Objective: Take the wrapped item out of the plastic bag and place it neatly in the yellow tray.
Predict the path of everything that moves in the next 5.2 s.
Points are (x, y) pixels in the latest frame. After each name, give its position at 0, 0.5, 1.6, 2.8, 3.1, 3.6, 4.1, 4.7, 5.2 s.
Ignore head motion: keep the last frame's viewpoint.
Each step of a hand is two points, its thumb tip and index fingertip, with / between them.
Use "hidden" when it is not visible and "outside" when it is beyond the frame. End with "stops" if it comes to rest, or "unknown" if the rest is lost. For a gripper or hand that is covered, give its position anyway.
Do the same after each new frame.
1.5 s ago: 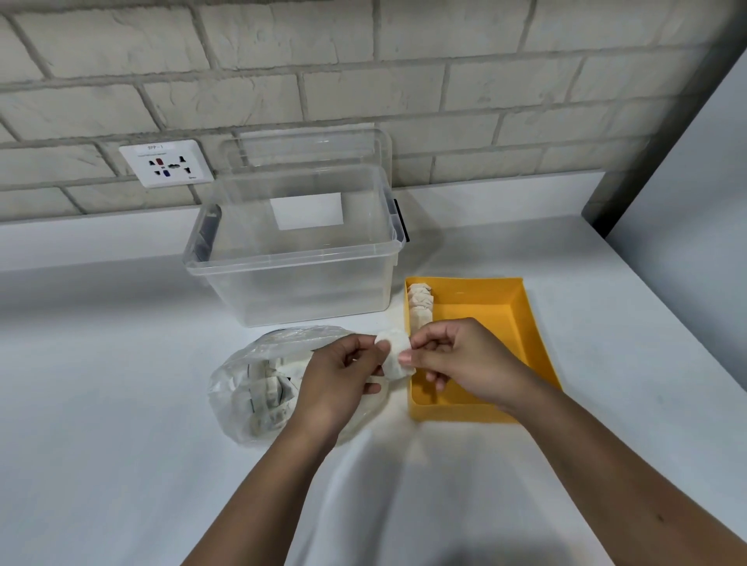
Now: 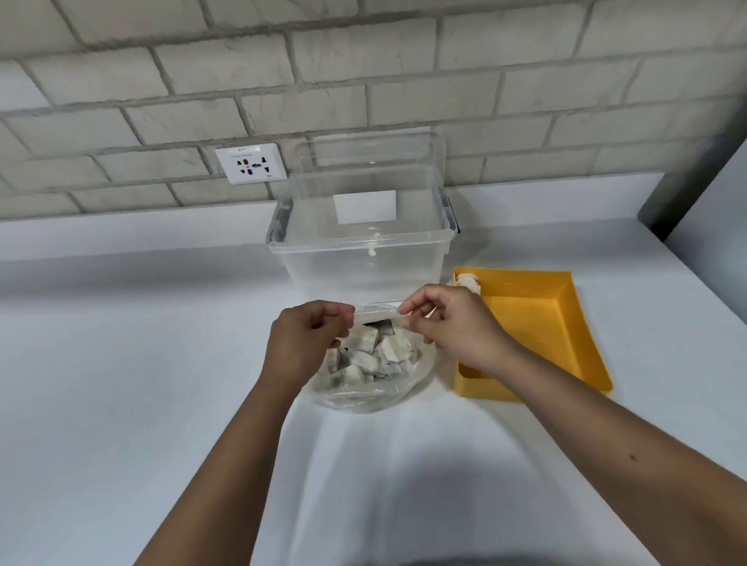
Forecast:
clear plastic bag of tea bags: (371, 362) (349, 358) stops
bunch of white tea bags: hidden (372, 343) (364, 346) (391, 340) (389, 342) (357, 337) (334, 341) (348, 343) (334, 336)
left hand: (346, 318)/(351, 312) (383, 366)/(383, 347) (369, 338)/(372, 338) (383, 343)/(392, 327) (380, 334)/(386, 335) (353, 327)/(355, 328) (327, 333)/(330, 339) (339, 335)/(347, 341) (327, 330)/(332, 337)
right hand: (400, 321)/(401, 313) (381, 361)/(398, 336) (406, 346)/(404, 346) (410, 345)/(409, 348) (404, 345)/(406, 347) (396, 324)/(395, 327) (361, 332)/(373, 322) (386, 334)/(391, 335) (364, 313)/(368, 331)

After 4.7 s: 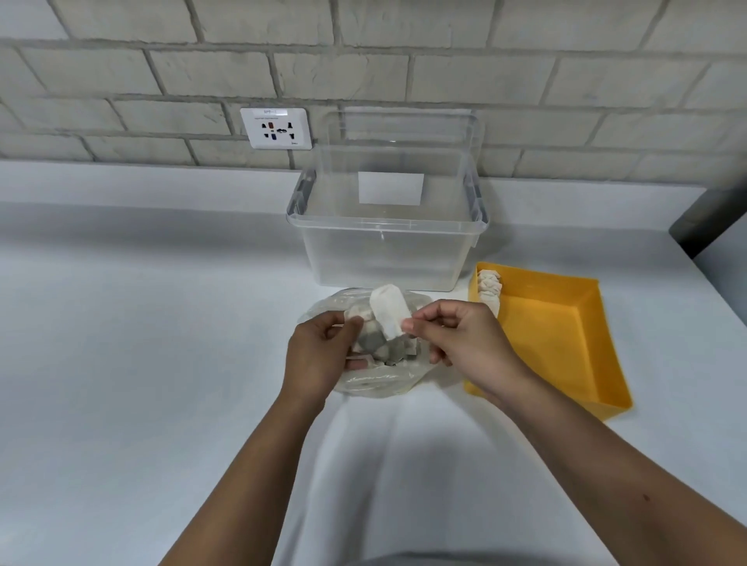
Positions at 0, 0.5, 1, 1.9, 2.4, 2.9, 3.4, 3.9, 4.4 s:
bunch of white tea bags: (364, 328) (351, 319) (335, 319) (344, 322) (340, 322) (337, 321) (375, 336) (410, 337) (437, 328)
white tea bag: hidden hidden hidden (390, 343) (387, 348) (394, 339) (386, 345) (414, 335) (500, 292)
left hand: (355, 319)/(362, 326) (344, 313)/(348, 321) (321, 311)/(329, 318) (337, 316)/(342, 317) (330, 317)/(335, 318) (327, 316)/(332, 319) (363, 327)/(372, 327) (400, 317)/(414, 330) (430, 318)/(440, 329)
right hand: (406, 324)/(411, 326) (384, 299)/(385, 318) (385, 334)/(392, 333) (392, 320)/(391, 317) (401, 342)/(395, 328) (406, 331)/(402, 326) (399, 334)/(390, 320) (419, 328)/(413, 315) (521, 279)/(523, 274)

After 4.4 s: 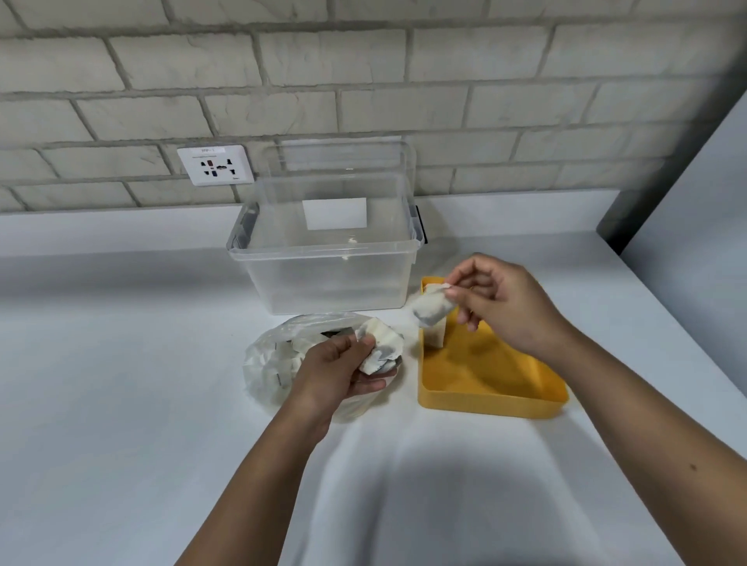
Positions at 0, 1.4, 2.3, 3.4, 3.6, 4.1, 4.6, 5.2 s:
bunch of white tea bags: (379, 347) (410, 340) (388, 340) (404, 340) (410, 341) (406, 349) (405, 351) (390, 359)
white tea bag: hidden (414, 336) (459, 348) hidden hidden hidden hidden hidden
white tea bag: hidden hidden hidden hidden hidden hidden (431, 322) (438, 354)
left hand: (371, 338)/(383, 347) (403, 329)/(411, 337) (386, 341)/(391, 330) (402, 332)/(407, 340) (400, 328)/(404, 344) (402, 335)/(412, 347) (406, 343)/(412, 339) (385, 352)/(388, 345)
right hand: (450, 291)/(450, 287) (415, 338)/(435, 337) (470, 335)/(464, 332) (409, 375)/(412, 346) (416, 363)/(415, 345) (422, 353)/(417, 345) (441, 324)/(438, 324) (438, 339)/(436, 338)

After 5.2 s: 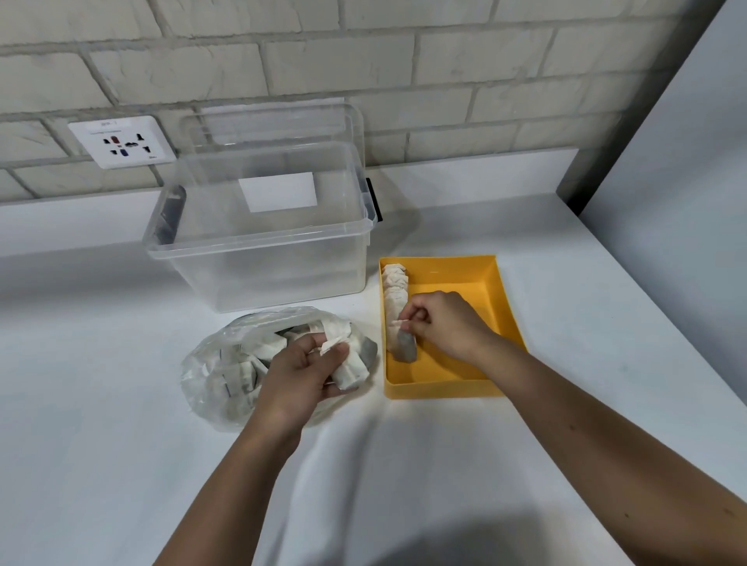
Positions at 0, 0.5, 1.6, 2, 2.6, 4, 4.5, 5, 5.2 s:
bunch of white tea bags: (349, 355) (370, 365) (368, 351) (365, 350) (377, 361) (369, 350) (409, 334) (417, 371) (418, 368)
white tea bag: hidden hidden (403, 329) (427, 344) (405, 352) (412, 360) (420, 373) hidden hidden
left hand: (343, 348)/(346, 340) (368, 353)/(370, 348) (370, 339)/(375, 333) (361, 336)/(365, 331) (372, 348)/(374, 347) (363, 328)/(375, 321) (406, 319)/(404, 306) (393, 361)/(389, 350) (396, 366)/(391, 355)
right hand: (401, 325)/(399, 323) (398, 324)/(402, 323) (407, 341)/(415, 335) (427, 341)/(434, 340) (400, 347)/(416, 337) (411, 350)/(416, 344) (403, 339)/(410, 336) (416, 381)/(424, 370) (411, 372)/(428, 361)

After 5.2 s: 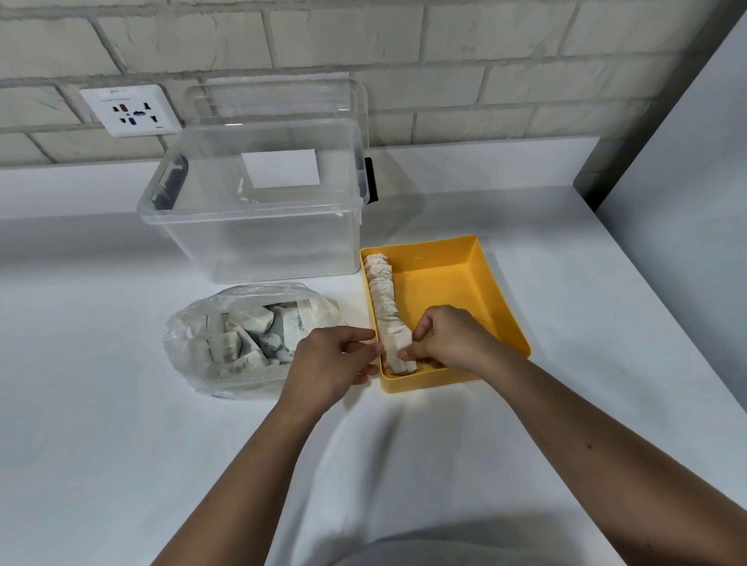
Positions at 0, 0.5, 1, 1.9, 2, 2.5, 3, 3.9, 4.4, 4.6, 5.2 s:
bunch of white tea bags: hidden hidden hidden (247, 316) (245, 317) (246, 322) (219, 325) (260, 336) (246, 331) (228, 330) (228, 330)
left hand: (377, 347)/(374, 336) (381, 346)/(379, 335) (307, 329)/(311, 314) (243, 329)/(242, 311) (244, 329)/(243, 312) (236, 322)/(234, 332) (198, 314)/(210, 325) (241, 316)/(256, 325) (243, 332)/(246, 327) (225, 323)/(225, 330) (220, 321)/(226, 325)
right hand: (393, 355)/(412, 346) (392, 346)/(410, 334) (383, 295)/(391, 285) (264, 324)/(264, 321) (263, 324)/(264, 320) (294, 343)/(291, 319) (291, 342)/(291, 319) (261, 319)/(250, 314) (244, 314)/(268, 318) (268, 339)/(278, 347) (252, 332)/(250, 332)

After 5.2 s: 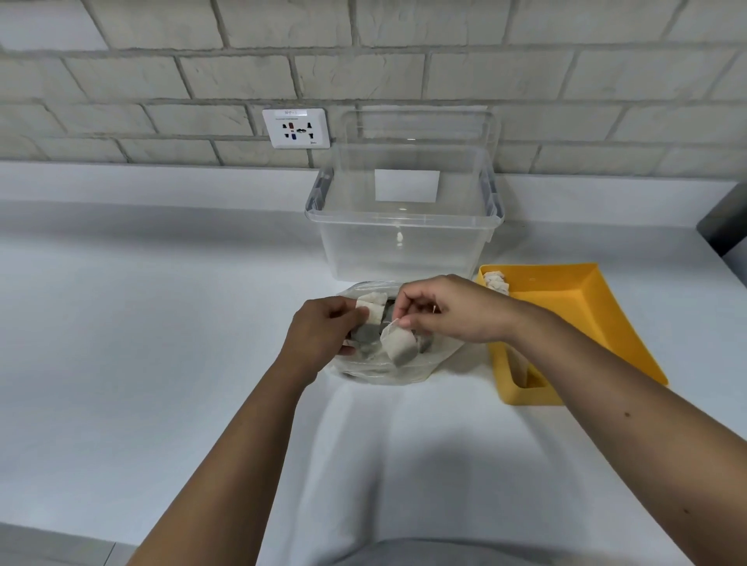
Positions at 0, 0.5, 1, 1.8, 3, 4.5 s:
bunch of white tea bags: (369, 319) (377, 318) (352, 313) (414, 320) (483, 338) (500, 334)
white tea bag: hidden hidden (372, 347) (451, 323) (524, 366) (524, 366)
left hand: (363, 310)/(368, 314) (360, 309)/(373, 317) (342, 302)/(346, 313) (405, 305)/(407, 322) (477, 323)/(479, 333) (497, 325)/(493, 330)
right hand: (400, 322)/(397, 322) (390, 294)/(394, 299) (377, 353)/(386, 342) (456, 311)/(453, 308) (514, 316)/(516, 309) (518, 337)/(522, 328)

